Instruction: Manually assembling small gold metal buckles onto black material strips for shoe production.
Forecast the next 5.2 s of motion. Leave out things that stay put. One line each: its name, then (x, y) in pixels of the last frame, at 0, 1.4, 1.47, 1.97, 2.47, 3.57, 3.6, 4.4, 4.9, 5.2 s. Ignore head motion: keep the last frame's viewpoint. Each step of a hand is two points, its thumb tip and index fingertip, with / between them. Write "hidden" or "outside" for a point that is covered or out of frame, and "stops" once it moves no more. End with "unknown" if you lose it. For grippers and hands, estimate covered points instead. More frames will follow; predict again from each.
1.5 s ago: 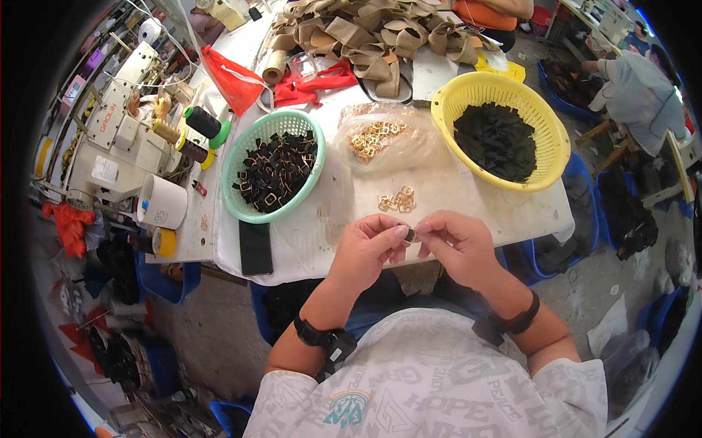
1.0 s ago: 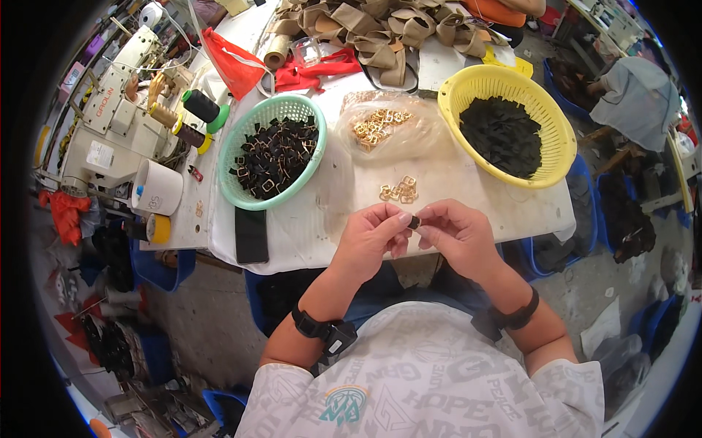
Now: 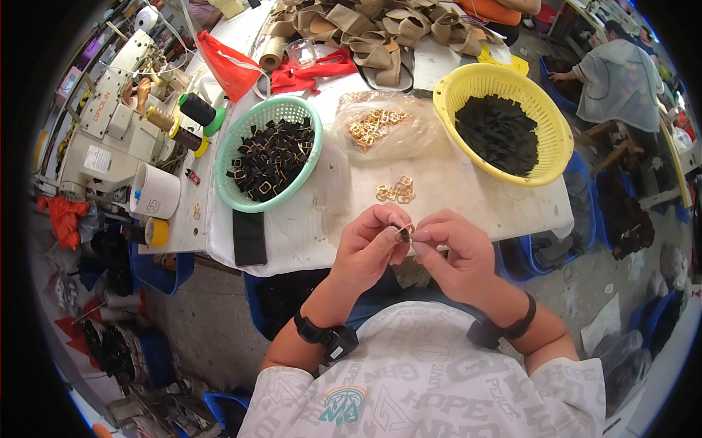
gold buckle with black strip: (404, 234) (405, 226) (405, 225) (403, 217) (410, 211) (408, 211) (408, 211) (399, 204) stops
left hand: (393, 228)/(400, 225) (399, 224)/(398, 225) (398, 223)/(397, 222) (395, 208)/(395, 219) (399, 207)/(400, 215) (400, 210)/(399, 213) (399, 211)/(398, 213) (393, 210)/(390, 210) (388, 203)/(393, 201) (388, 205)/(394, 202)
right hand: (418, 247)/(419, 237) (424, 231)/(422, 231) (423, 230)/(423, 230) (420, 223)/(420, 221) (422, 219)/(422, 213) (422, 215)/(416, 214) (422, 215)/(416, 215) (414, 207)/(407, 211) stops

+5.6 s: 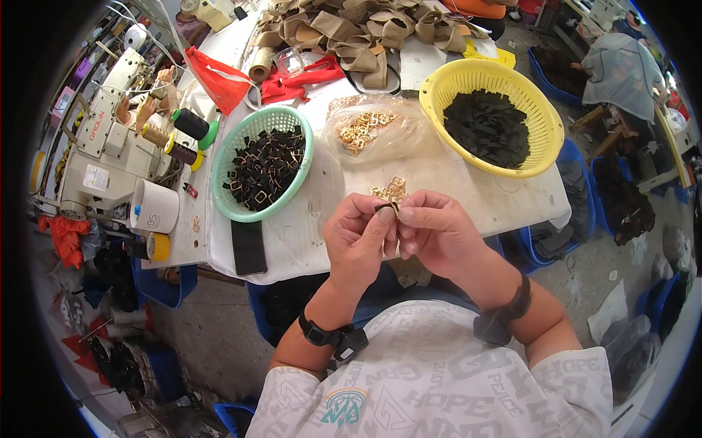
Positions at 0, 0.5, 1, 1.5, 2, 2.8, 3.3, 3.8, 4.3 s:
gold buckle with black strip: (392, 207) (399, 212) (404, 220) (406, 220) (411, 226) (408, 211) (406, 212) (410, 215) hidden
left hand: (385, 211)/(386, 208) (390, 211)/(392, 215) (394, 212)/(390, 221) (394, 214)/(387, 221) (400, 219)/(397, 223) (394, 210)/(394, 212) (380, 200)/(393, 208) (398, 210)/(402, 216) (399, 202)/(404, 204)
right hand: (408, 208)/(406, 212) (415, 222)/(414, 215) (414, 226)/(418, 216) (403, 234)/(408, 210) (417, 233)/(420, 220) (413, 226)/(422, 209) (407, 223)/(409, 207) (408, 224)/(407, 210) (407, 203)/(411, 211)

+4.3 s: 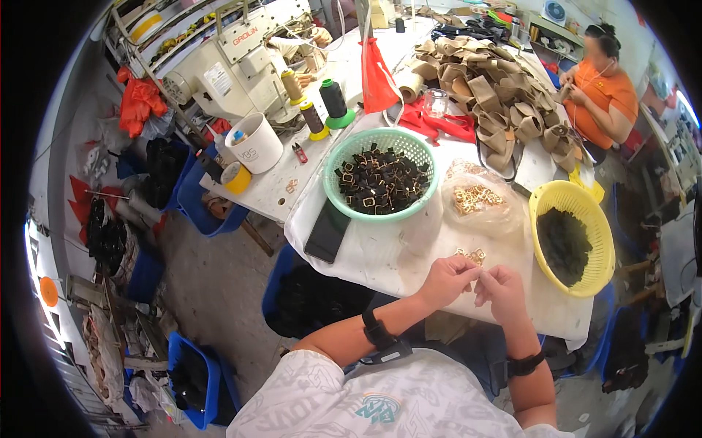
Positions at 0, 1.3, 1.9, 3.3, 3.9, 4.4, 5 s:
gold metal buckle: hidden hidden hidden (457, 251) (462, 256) (470, 263) (467, 260)
left hand: (480, 269)/(480, 273) (427, 221)/(426, 222) (453, 253)/(452, 247) (453, 250)/(458, 242) (458, 251)/(460, 250) (462, 260)/(466, 257) (469, 262)/(472, 265)
right hand: (484, 273)/(483, 281) (502, 272)/(500, 276) (498, 275)/(496, 276) (546, 243)/(546, 239) (550, 240)/(550, 234) (486, 277)/(478, 274) (487, 280)/(489, 274)

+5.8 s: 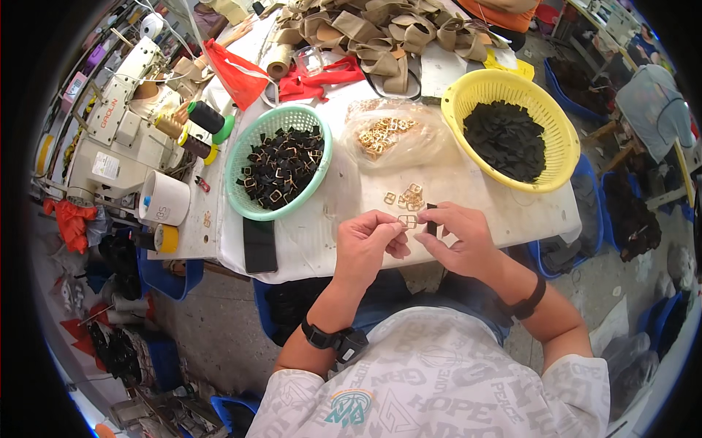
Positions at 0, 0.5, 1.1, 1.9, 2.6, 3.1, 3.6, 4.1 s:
gold metal buckle: (408, 221) (412, 226) (415, 230) (392, 225) (407, 230) (411, 225) (418, 221) (420, 221)
black material strip: (431, 220) (429, 221) (427, 225) (428, 214) (414, 231) (414, 225) (422, 223) (424, 220)
right hand: (425, 235)/(424, 217) (423, 233)/(421, 217) (420, 235)/(420, 224) (433, 227)/(425, 217) (421, 231)/(421, 237) (425, 225)/(421, 224) (436, 226)/(428, 209) (434, 226)/(427, 207)

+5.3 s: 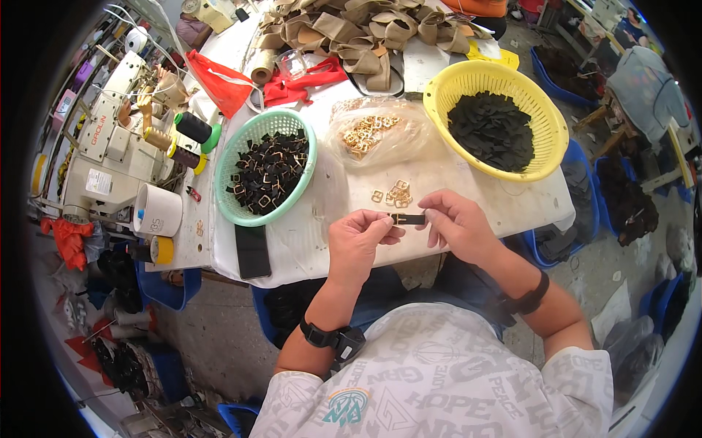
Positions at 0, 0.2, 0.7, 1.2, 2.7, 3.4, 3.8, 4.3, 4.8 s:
left hand: (388, 218)/(390, 218) (387, 217)/(388, 218) (391, 218)/(393, 218) (389, 217)/(395, 211) (401, 223)/(405, 220) (396, 223)/(399, 223) (398, 224)/(401, 224) (396, 223)/(398, 220) (395, 226)/(394, 230)
right hand: (430, 214)/(422, 211) (437, 212)/(428, 215) (418, 221)/(414, 225) (417, 218)/(415, 224) (416, 226)/(413, 227) (427, 215)/(418, 220) (422, 216)/(415, 222) (416, 217)/(414, 224) (415, 224)/(415, 226)

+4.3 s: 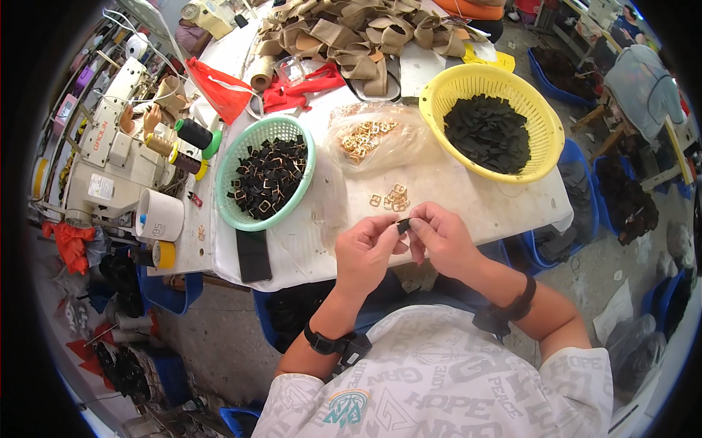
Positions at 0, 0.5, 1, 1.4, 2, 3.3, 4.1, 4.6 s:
gold metal buckle: (401, 227) (398, 226) (401, 223) (403, 230) (401, 236) hidden (426, 280) (434, 292)
black material strip: (404, 226) (401, 226) (405, 223) (405, 230) (404, 233) hidden (433, 280) (441, 292)
left hand: (393, 227)/(395, 224) (392, 230)/(391, 233) (389, 227)/(392, 228) (396, 233)/(402, 226) (397, 238)/(399, 235) (413, 260)/(407, 262) (419, 284)/(413, 285) (422, 297)/(423, 297)
right hand: (413, 221)/(410, 227) (412, 227)/(412, 229) (415, 222)/(414, 223) (415, 222)/(413, 230) (416, 234)/(415, 233) (404, 274)/(423, 252) (415, 304)/(441, 275) (425, 307)/(450, 290)

